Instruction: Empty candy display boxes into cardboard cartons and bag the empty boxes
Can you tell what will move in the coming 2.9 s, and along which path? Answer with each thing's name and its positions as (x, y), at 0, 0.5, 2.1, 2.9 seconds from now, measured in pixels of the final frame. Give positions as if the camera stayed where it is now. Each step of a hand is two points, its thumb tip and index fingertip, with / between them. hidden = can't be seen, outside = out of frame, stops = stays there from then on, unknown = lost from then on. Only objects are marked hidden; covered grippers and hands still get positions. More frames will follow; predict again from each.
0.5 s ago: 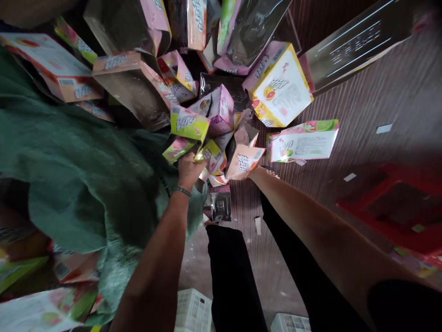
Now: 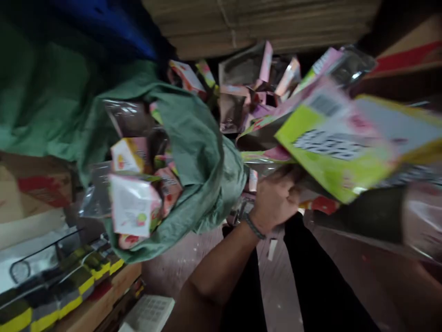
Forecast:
open green woven sack: (169, 166) (169, 166) (169, 166) (156, 195)
bunch of lime-green empty candy boxes: (328, 148) (28, 160) hidden hidden
bunch of orange-pink empty candy boxes: (387, 219) (112, 201) (138, 165) (119, 182)
left hand: (283, 186)/(291, 185) (36, 189)/(51, 190) (143, 193)/(137, 184) (190, 256)/(195, 261)
right hand: (251, 174)/(249, 178) (117, 205)/(117, 173) (145, 183)/(150, 171) (155, 206)/(153, 193)

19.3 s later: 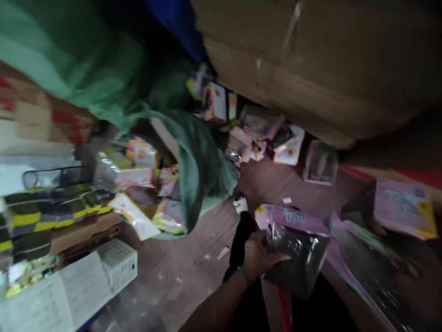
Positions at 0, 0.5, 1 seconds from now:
pink candy box with clear window: (294, 249) outside (89, 202)
left hand: (290, 258)/(273, 238) outside (83, 202)/(86, 198)

